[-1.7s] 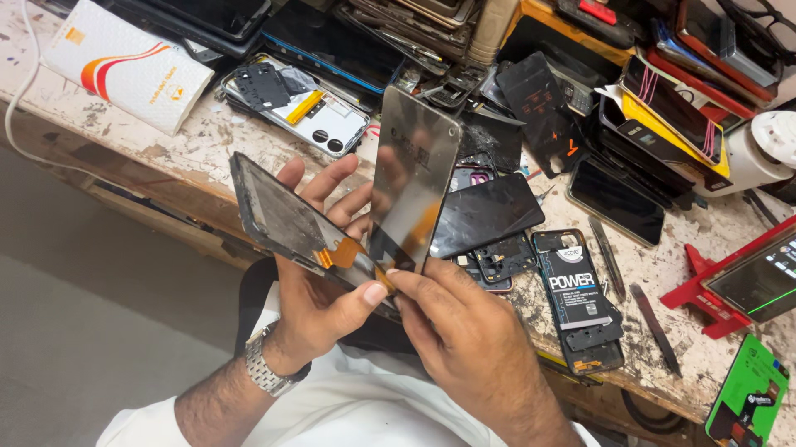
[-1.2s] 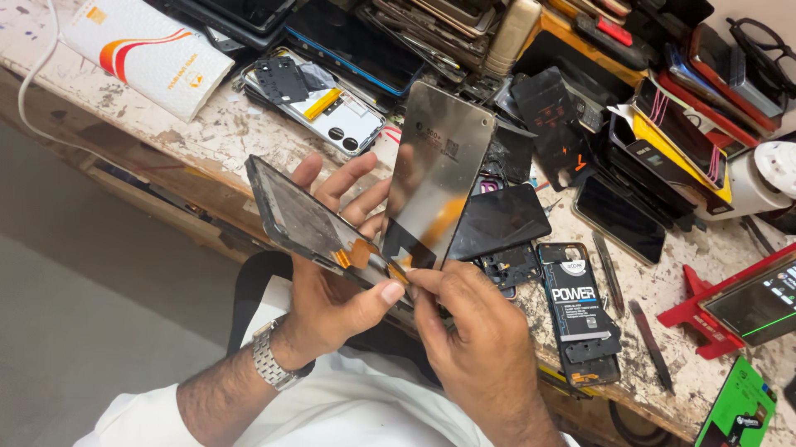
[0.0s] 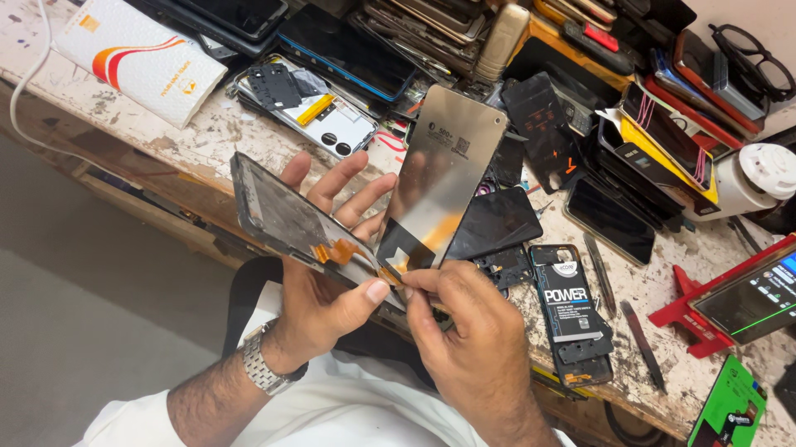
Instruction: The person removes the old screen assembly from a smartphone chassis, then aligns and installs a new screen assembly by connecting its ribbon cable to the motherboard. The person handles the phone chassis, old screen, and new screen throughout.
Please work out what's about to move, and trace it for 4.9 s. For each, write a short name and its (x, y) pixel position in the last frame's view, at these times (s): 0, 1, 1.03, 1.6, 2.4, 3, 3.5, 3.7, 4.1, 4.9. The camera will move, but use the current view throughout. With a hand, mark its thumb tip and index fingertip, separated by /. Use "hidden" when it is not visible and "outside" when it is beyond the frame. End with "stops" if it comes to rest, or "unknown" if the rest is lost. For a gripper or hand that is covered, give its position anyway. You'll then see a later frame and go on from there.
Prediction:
grey phone chassis: (305, 231) (308, 207) (309, 207) (316, 205) (312, 211) (311, 215) (320, 220) (324, 220) (332, 219) (324, 218)
silver-backed screen assembly: (440, 181) (424, 176) (425, 178) (407, 159) (391, 156) (402, 169) (408, 182) (410, 184) (416, 193) (415, 182)
left hand: (379, 281)/(302, 152) (339, 216)/(319, 150) (337, 215)/(320, 151) (335, 208)/(333, 151) (338, 234)/(326, 150) (341, 234)/(334, 153) (347, 237)/(346, 162) (349, 234)/(348, 164) (351, 232)/(355, 170) (352, 241)/(348, 159)
right hand: (412, 297)/(413, 278) (426, 279)/(396, 246) (422, 284)/(394, 246) (405, 291)/(397, 258) (445, 260)/(449, 236) (451, 250)/(455, 226) (445, 265)/(457, 230) (441, 267)/(451, 238) (441, 275)/(441, 247) (449, 289)/(459, 288)

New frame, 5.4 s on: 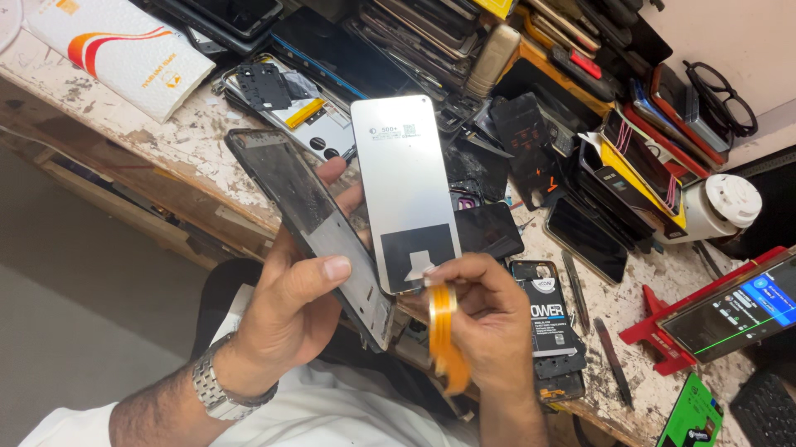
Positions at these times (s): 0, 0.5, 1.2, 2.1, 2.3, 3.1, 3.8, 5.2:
grey phone chassis: (310, 231) (315, 235) (313, 235) (318, 232) (318, 232) (323, 231) (294, 238) hidden
silver-backed screen assembly: (404, 194) (406, 197) (407, 196) (408, 206) (408, 207) (409, 209) (587, 195) (479, 178)
left hand: (346, 260)/(340, 167) (348, 265)/(344, 172) (349, 266)/(341, 172) (342, 250)/(347, 179) (343, 249)/(349, 180) (341, 249)/(353, 178) (286, 262)/(337, 169) (363, 259)/(393, 241)
right hand: (425, 306)/(438, 278) (435, 277)/(446, 252) (429, 287)/(446, 247) (424, 289)/(458, 227) (424, 289)/(459, 229) (426, 289)/(445, 248) (611, 266)/(628, 228) outside

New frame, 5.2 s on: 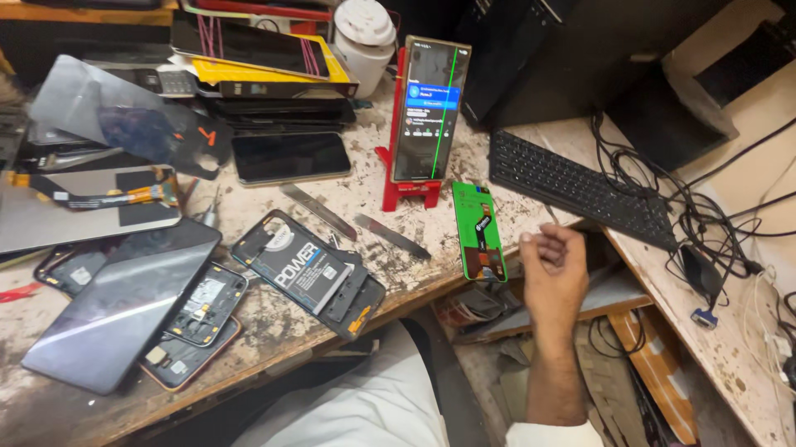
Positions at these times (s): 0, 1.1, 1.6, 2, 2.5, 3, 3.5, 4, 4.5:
grey phone chassis: hidden (121, 432) outside (58, 427) (59, 418) (59, 424) (59, 427) (76, 404) (71, 410)
green-backed screen assembly: (478, 231) (235, 352) (135, 378) (154, 350) (158, 343) (159, 342) (157, 344) (166, 324) (163, 331)
small red and teal sticker tab: hidden (302, 382) (238, 391) (248, 370) (251, 360) (250, 354) (249, 348) (249, 342) (241, 351)
left hand: outside/(63, 344) outside/(226, 333) outside/(163, 303) outside/(172, 283) (107, 437)/(173, 278) (126, 441)/(171, 279) (123, 438)/(169, 287) (141, 420)/(170, 273) (140, 430)/(166, 277)
right hand: (521, 230)/(536, 220) (321, 381)/(312, 331) (269, 390)/(261, 364) (272, 380)/(263, 358) (272, 377)/(267, 348) (270, 371)/(265, 332) (270, 377)/(263, 351) (266, 357)/(262, 341) (263, 353)/(252, 349)

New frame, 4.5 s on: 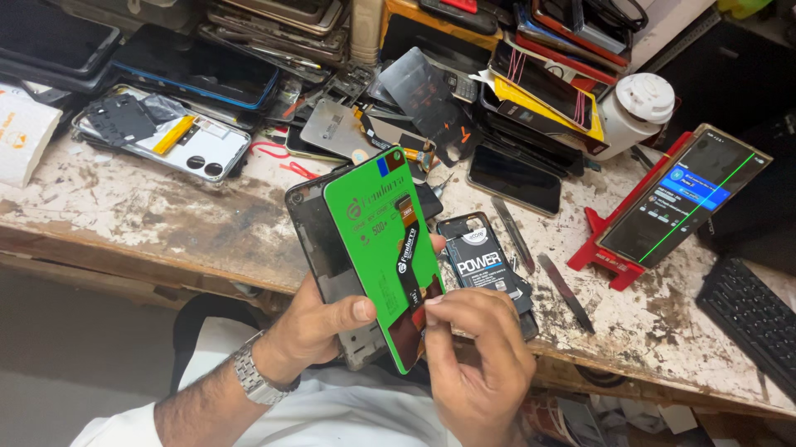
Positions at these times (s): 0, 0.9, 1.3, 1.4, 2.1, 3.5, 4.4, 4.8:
grey phone chassis: (330, 267) (317, 265) (314, 267) (312, 266) (296, 286) (334, 310) (351, 269) (337, 263)
green-backed screen assembly: (386, 255) (375, 249) (372, 251) (370, 250) (356, 278) (395, 317) (439, 290) (491, 326)
small red and teal sticker tab: (432, 300) hidden hidden hidden (601, 270) (609, 299) stops
left hand: (368, 304)/(406, 220) (363, 303)/(385, 214) (358, 305)/(379, 215) (355, 304)/(376, 215) (332, 333)/(373, 234) (359, 369)/(386, 289) (341, 311)/(399, 264) (256, 215)/(377, 200)
right hand: (434, 314)/(437, 305) (428, 348)/(407, 304) (424, 363)/(401, 309) (422, 368)/(399, 311) (603, 278)/(615, 254) (423, 305)/(436, 273) (485, 313)/(450, 289) (555, 309)/(494, 263)

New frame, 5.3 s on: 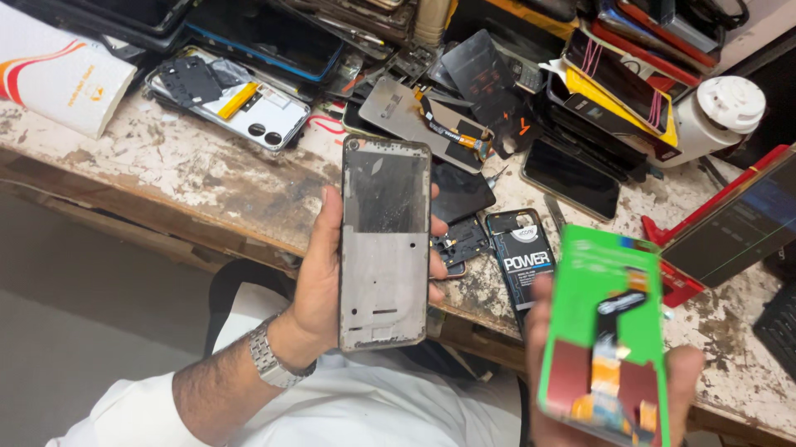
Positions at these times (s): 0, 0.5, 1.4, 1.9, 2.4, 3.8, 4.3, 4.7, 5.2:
grey phone chassis: (384, 243) (422, 189) (400, 250) (399, 227) (397, 201) (372, 220) (375, 217) (367, 233) (361, 220)
green-backed screen assembly: (604, 338) (442, 339) (658, 257) (651, 241) (645, 229) (679, 291) (631, 310) (624, 296) (619, 310)
left hand: (324, 185)/(430, 188) (379, 213)/(453, 236) (356, 209)/(429, 220) unknown
right hand: (702, 346)/(593, 266) (553, 389)/(439, 274) (649, 322)/(601, 222) unknown

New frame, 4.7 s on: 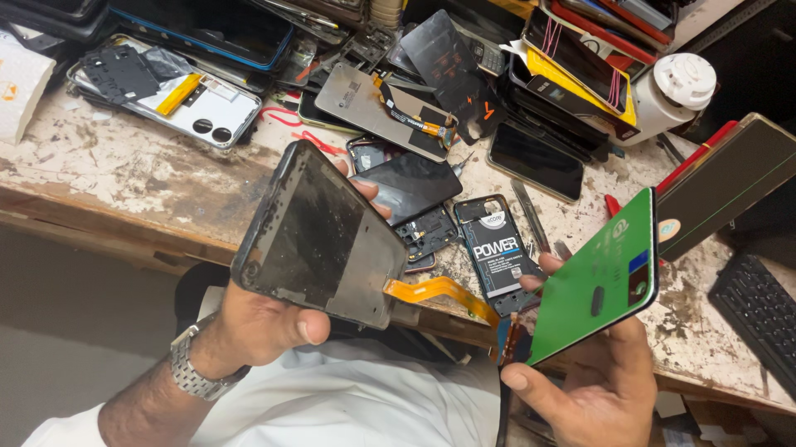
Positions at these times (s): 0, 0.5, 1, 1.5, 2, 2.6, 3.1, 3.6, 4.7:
grey phone chassis: (321, 238) (313, 224) (320, 235) (354, 244) (340, 230) (353, 294) (380, 285) (411, 275) (443, 269)
green-backed screen assembly: (587, 283) (582, 298) (584, 302) (560, 291) (562, 319) (558, 285) (539, 313) (523, 333) (544, 284)
left hand: (321, 335)/(331, 174) (300, 289)/(324, 161) (320, 333)/(319, 159) (359, 347)/(358, 190) (353, 324)/(336, 168) (381, 387)/(349, 212) (398, 392)/(380, 213) (408, 386)/(410, 204) (442, 360)/(443, 200)
right hand: (506, 372)/(577, 280) (503, 378)/(583, 280) (500, 385)/(583, 286) (464, 369)/(544, 262) (475, 386)/(547, 275) (472, 360)/(556, 261) (439, 362)/(506, 249) (431, 364)/(501, 257) (448, 360)/(514, 267)

